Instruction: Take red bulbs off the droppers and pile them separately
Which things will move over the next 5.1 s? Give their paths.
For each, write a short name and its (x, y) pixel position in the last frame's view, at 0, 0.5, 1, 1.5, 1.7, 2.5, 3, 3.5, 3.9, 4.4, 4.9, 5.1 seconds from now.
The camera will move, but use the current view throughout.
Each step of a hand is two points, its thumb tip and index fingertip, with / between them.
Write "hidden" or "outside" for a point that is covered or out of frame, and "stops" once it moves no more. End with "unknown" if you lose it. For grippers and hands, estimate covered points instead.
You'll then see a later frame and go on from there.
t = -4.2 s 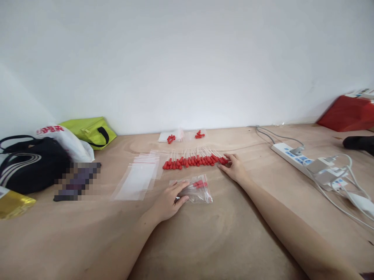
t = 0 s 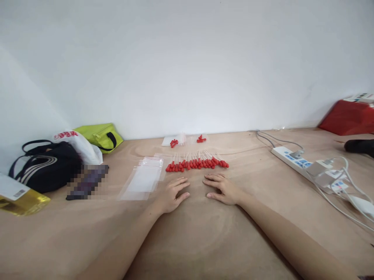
red rubber bulb: hidden hidden (185, 166) (186, 181) (191, 182) (192, 187) (192, 187) (185, 182) (167, 179) (170, 179) hidden hidden
clear glass dropper tube: hidden hidden (187, 157) (201, 178) (202, 181) (202, 185) (202, 186) (208, 179) (208, 173) (203, 176) stops
left hand: (188, 194)/(191, 185) (186, 185)/(188, 179) (188, 166)/(188, 165) (182, 182)/(184, 181) (186, 184)/(189, 184) (191, 186)/(191, 192) (190, 186)/(192, 193) (184, 182)/(186, 185) (169, 179)/(170, 178) (174, 179)/(174, 179) (184, 163)/(180, 163) (184, 161)/(182, 163)
right hand: (208, 198)/(202, 182) (208, 195)/(202, 182) (208, 194)/(202, 183) (211, 187)/(210, 169) (203, 187)/(200, 174) (199, 187)/(199, 188) (200, 187)/(199, 190) (208, 181)/(206, 183) (213, 177)/(206, 173) (203, 179)/(203, 172) (207, 174)/(207, 170) (210, 173)/(208, 169)

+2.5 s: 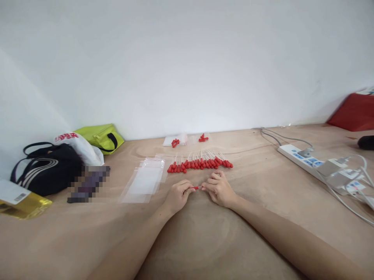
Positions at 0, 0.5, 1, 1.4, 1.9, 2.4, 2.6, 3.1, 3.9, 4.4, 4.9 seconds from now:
red rubber bulb: (195, 188) (195, 189) (188, 184) (169, 181) (173, 181) hidden hidden hidden (173, 180) stops
clear glass dropper tube: (205, 187) (205, 188) (211, 180) (212, 174) (206, 177) stops
red rubber bulb: hidden hidden hidden hidden hidden hidden (181, 164) (188, 181) (195, 189) (194, 191) (164, 178)
clear glass dropper tube: hidden hidden hidden hidden hidden hidden hidden (198, 171) (205, 189) (205, 190) (211, 175)
left hand: (194, 188)/(195, 193) (193, 188)/(195, 195) (186, 183)/(189, 186) (171, 180)/(172, 179) (177, 180)/(176, 180) (186, 163)/(183, 164) (186, 161)/(184, 163) (186, 182)/(187, 182) (196, 191)/(198, 191) (194, 191)/(197, 194) (168, 176)/(166, 171)
right hand: (203, 188)/(202, 189) (203, 189)/(203, 191) (212, 182)/(209, 183) (217, 178)/(210, 174) (206, 180)/(207, 172) (211, 175)/(210, 170) (213, 174)/(211, 169) (206, 182)/(206, 167) (203, 189)/(202, 190) (204, 190)/(204, 193) (214, 177)/(208, 170)

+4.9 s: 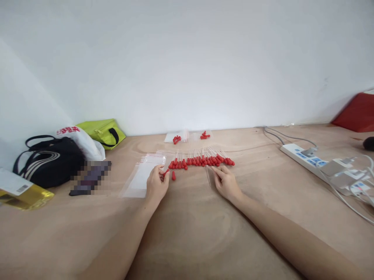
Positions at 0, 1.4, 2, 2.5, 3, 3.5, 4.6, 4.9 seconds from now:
red rubber bulb: hidden (187, 176) (200, 182) (198, 186) (188, 183) (162, 171) (165, 173) (166, 174)
clear glass dropper tube: hidden (199, 170) (209, 182) (209, 186) (214, 182) (215, 174) (212, 175) (212, 175)
red rubber bulb: hidden hidden hidden hidden hidden (171, 165) (172, 163) (200, 183)
clear glass dropper tube: hidden hidden hidden hidden hidden hidden (179, 154) (211, 183)
left hand: (169, 172)/(167, 167) (184, 175)/(184, 175) (200, 185)/(202, 179) (198, 187)/(198, 188) (188, 184)/(190, 185) (163, 172)/(162, 166) (172, 166)/(171, 167) (195, 183)/(193, 184)
right hand: (215, 174)/(208, 167) (208, 180)/(209, 162) (203, 183)/(201, 180) (205, 185)/(205, 186) (210, 182)/(209, 184) (219, 174)/(214, 172) (211, 175)/(213, 166) (207, 188)/(206, 174)

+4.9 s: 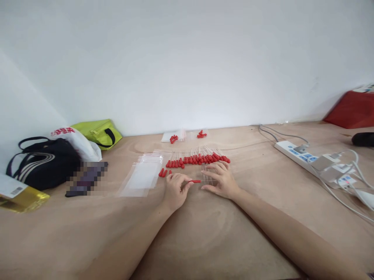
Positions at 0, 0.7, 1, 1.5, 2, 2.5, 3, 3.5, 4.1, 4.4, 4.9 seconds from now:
red rubber bulb: (196, 181) (197, 185) (196, 187) (164, 167) (162, 172) stops
clear glass dropper tube: (207, 181) (206, 185) (207, 187) (213, 171) (210, 174) (210, 174) (210, 174) hidden hidden hidden hidden
red rubber bulb: hidden hidden hidden hidden hidden hidden (191, 159) (192, 178) (193, 181) (192, 183) (180, 174)
clear glass dropper tube: hidden hidden hidden hidden hidden hidden (193, 152) (203, 178) (203, 182) (204, 183) (206, 174)
left hand: (191, 182)/(190, 183) (196, 185)/(195, 189) (193, 185)/(194, 191) (166, 170)/(167, 165) (170, 170)/(168, 167) (201, 157)/(195, 158) (193, 157)/(192, 161) (187, 179)/(188, 179) (195, 183)/(193, 185) (193, 183)/(191, 188) (177, 175)/(181, 171)
right hand: (203, 186)/(203, 172) (203, 184)/(203, 186) (205, 186)/(205, 188) (216, 171)/(210, 168) (214, 173)/(211, 169) (211, 173)/(209, 169) (213, 170)/(213, 163) (202, 181)/(198, 173) (202, 182)/(200, 182) (203, 182)/(202, 184) (207, 175)/(204, 173)

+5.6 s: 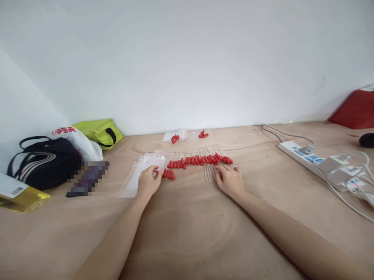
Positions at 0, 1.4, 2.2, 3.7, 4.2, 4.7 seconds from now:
red rubber bulb: hidden (197, 180) (197, 185) (154, 171) (156, 172) (157, 173)
red rubber bulb: hidden hidden hidden (169, 164) (169, 164) (188, 173)
clear glass dropper tube: hidden hidden hidden hidden (174, 156) (201, 169)
left hand: (162, 170)/(159, 168) (196, 183)/(193, 183) (196, 185)/(194, 189) (157, 169)/(157, 168) (171, 163)/(166, 167) (184, 175)/(184, 175)
right hand: (218, 171)/(215, 170) (206, 182)/(203, 174) (207, 185)/(206, 185) (195, 185)/(197, 174) (202, 177)/(204, 172) (208, 177)/(207, 162)

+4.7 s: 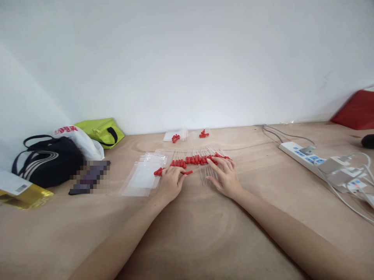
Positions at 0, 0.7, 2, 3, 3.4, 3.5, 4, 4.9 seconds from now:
red rubber bulb: (188, 173) (196, 179) (159, 167) (161, 167) stops
clear glass dropper tube: (200, 169) (207, 180) (203, 172) hidden hidden hidden hidden hidden
red rubber bulb: hidden hidden (172, 164) (182, 168) (191, 177) (193, 177) (194, 179) (187, 178)
clear glass dropper tube: hidden hidden (175, 155) (193, 161) (202, 175) (203, 176) (204, 179) (210, 176)
left hand: (184, 174)/(184, 174) (197, 180)/(199, 178) (163, 166)/(160, 162) (182, 170)/(180, 171) (190, 177)/(190, 179) (191, 177)/(191, 179) (194, 180)/(197, 178) (187, 178)/(190, 179)
right hand: (208, 177)/(207, 162) (206, 178)/(202, 178) (203, 172)/(202, 173) (210, 175)/(211, 162) (205, 180)/(203, 170) (205, 179)/(203, 171) (206, 178)/(201, 178) (211, 174)/(208, 173)

